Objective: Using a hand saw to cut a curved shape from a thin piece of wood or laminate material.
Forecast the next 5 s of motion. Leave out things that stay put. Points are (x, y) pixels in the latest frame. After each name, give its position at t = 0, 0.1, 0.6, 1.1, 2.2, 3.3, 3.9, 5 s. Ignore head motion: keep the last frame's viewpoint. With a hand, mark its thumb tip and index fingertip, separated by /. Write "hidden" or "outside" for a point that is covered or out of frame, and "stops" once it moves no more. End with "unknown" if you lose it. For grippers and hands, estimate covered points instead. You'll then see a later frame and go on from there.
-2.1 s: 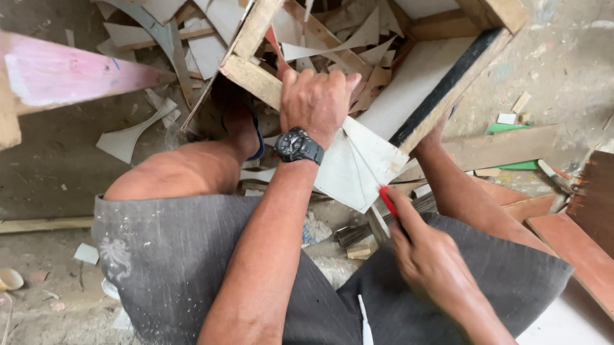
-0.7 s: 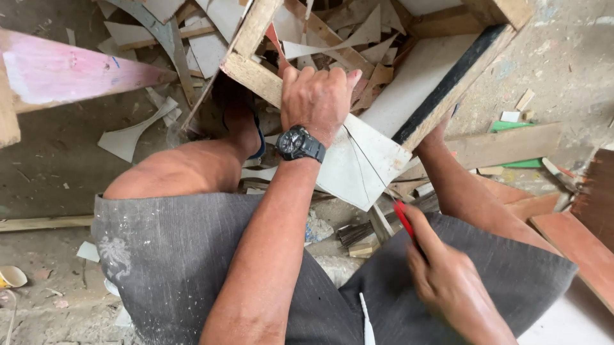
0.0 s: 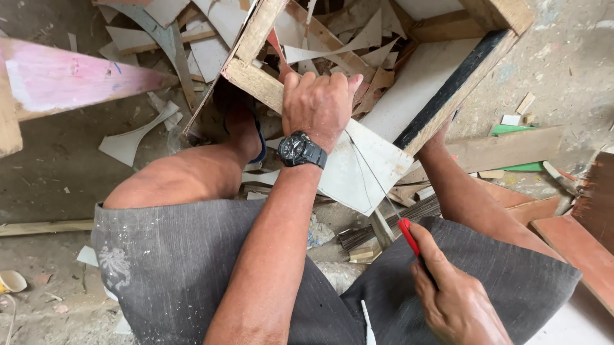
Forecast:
small hand saw with red and black handle: (407, 230) (384, 201) (387, 205) (381, 194) (416, 254) (400, 232) (372, 188) (367, 174)
thin white board with curved edge: (357, 160) (355, 162) (355, 162) (351, 153) (349, 152) (347, 155) (348, 154) (341, 148)
left hand: (362, 77)/(336, 97) (363, 78)/(336, 97) (363, 75)/(337, 97) (374, 88)/(348, 98) (369, 80)/(345, 96) (367, 82)/(344, 100) (366, 81)/(344, 97) (371, 84)/(344, 95)
right hand: (417, 271)/(409, 222) (392, 233)/(383, 192) (393, 240)/(391, 196) (387, 225)/(383, 183) (426, 298)/(427, 247) (409, 274)/(403, 225) (376, 221)/(373, 182) (372, 204)/(368, 164)

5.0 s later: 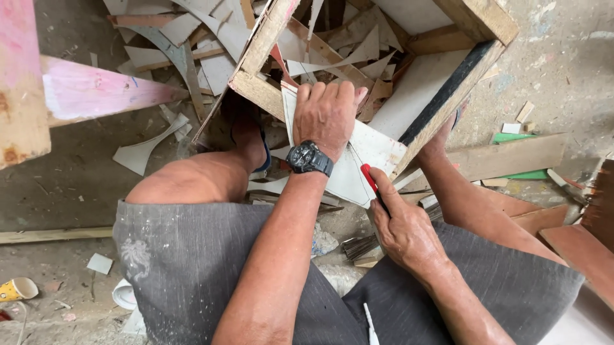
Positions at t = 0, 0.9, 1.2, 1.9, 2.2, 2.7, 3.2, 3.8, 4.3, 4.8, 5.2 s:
small hand saw with red and black handle: (368, 175) (371, 185) (404, 244) (371, 191) (369, 186) (405, 242) (387, 214) (377, 200) (371, 182) (368, 176) (379, 195)
right hand: (374, 204)/(370, 166) (375, 214)/(369, 177) (416, 278)/(409, 238) (373, 222)/(374, 182) (372, 214)/(372, 177) (414, 278)/(410, 233) (394, 246)/(388, 208) (382, 228)/(376, 191) (373, 208)/(369, 172) (376, 206)/(371, 165) (385, 226)/(379, 186)

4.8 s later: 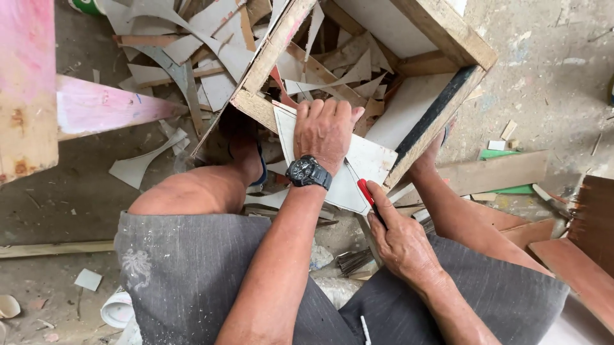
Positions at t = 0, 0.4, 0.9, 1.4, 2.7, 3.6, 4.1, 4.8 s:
small hand saw with red and black handle: (366, 191) (377, 209) (367, 196) (399, 242) (367, 185) (369, 188) (414, 249) (396, 232)
right hand: (373, 220)/(368, 180) (383, 240)/(377, 201) (370, 220)/(367, 185) (409, 279)/(400, 234) (374, 214)/(368, 175) (374, 213)/(369, 177) (427, 288)/(421, 240) (406, 266)/(396, 222)

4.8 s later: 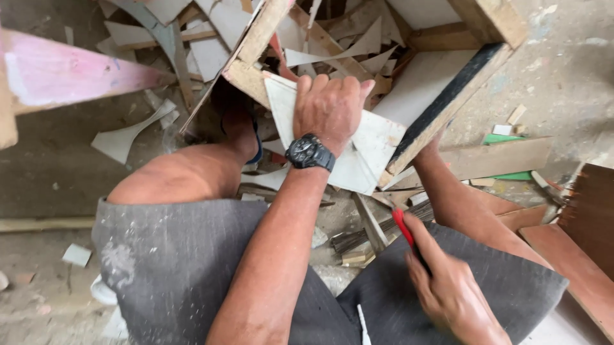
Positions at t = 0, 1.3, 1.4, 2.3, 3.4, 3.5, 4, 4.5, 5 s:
small hand saw with red and black handle: (401, 222) (372, 177) (374, 176) (414, 239) (374, 183) (376, 184) (386, 202) (412, 245) (376, 181)
right hand: (410, 258)/(402, 212) (377, 208)/(372, 165) (379, 206)/(375, 164) (424, 278)/(419, 230) (380, 211)/(374, 170) (382, 217)/(377, 172) (393, 230)/(383, 191) (421, 282)/(417, 236) (379, 211)/(375, 170)

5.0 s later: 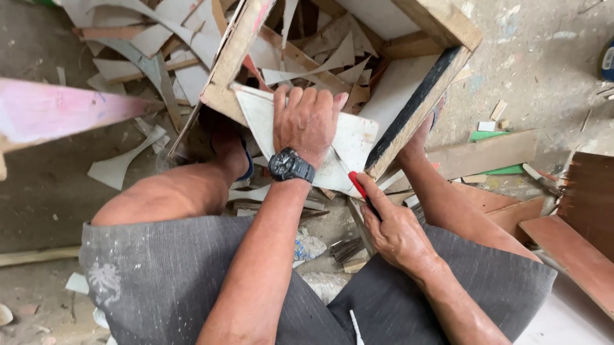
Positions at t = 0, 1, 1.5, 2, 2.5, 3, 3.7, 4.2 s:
small hand saw with red and black handle: (357, 183) (352, 181) (348, 177) (368, 207) (398, 246) (359, 195) stops
right hand: (362, 211)/(356, 173) (361, 211)/(352, 172) (353, 203)/(346, 172) (376, 235)/(365, 199) (409, 281)/(403, 237) (368, 224)/(358, 187) (368, 226)/(358, 186) (368, 231)/(360, 190)

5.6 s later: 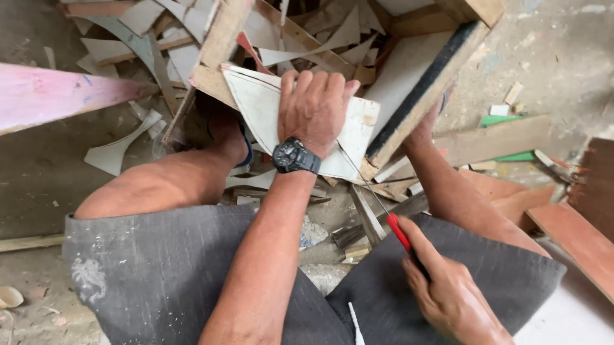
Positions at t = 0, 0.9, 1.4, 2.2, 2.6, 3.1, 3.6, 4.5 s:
small hand saw with red and black handle: (395, 226) (358, 178) (357, 174) (358, 180) (357, 176) (401, 236) (372, 196) (372, 201)
left hand: (358, 84)/(336, 94) (358, 82)/(333, 90) (335, 95)/(332, 82) (314, 115)/(336, 78) (323, 114)/(341, 79) (312, 107)/(334, 70) (314, 103)/(334, 70) (316, 103)/(336, 69)
right hand: (408, 263)/(397, 217) (362, 206)/(358, 167) (359, 204)/(357, 162) (364, 209)/(364, 174) (362, 208)/(362, 170) (413, 276)/(411, 230) (382, 228)/(375, 185) (380, 235)/(375, 190)

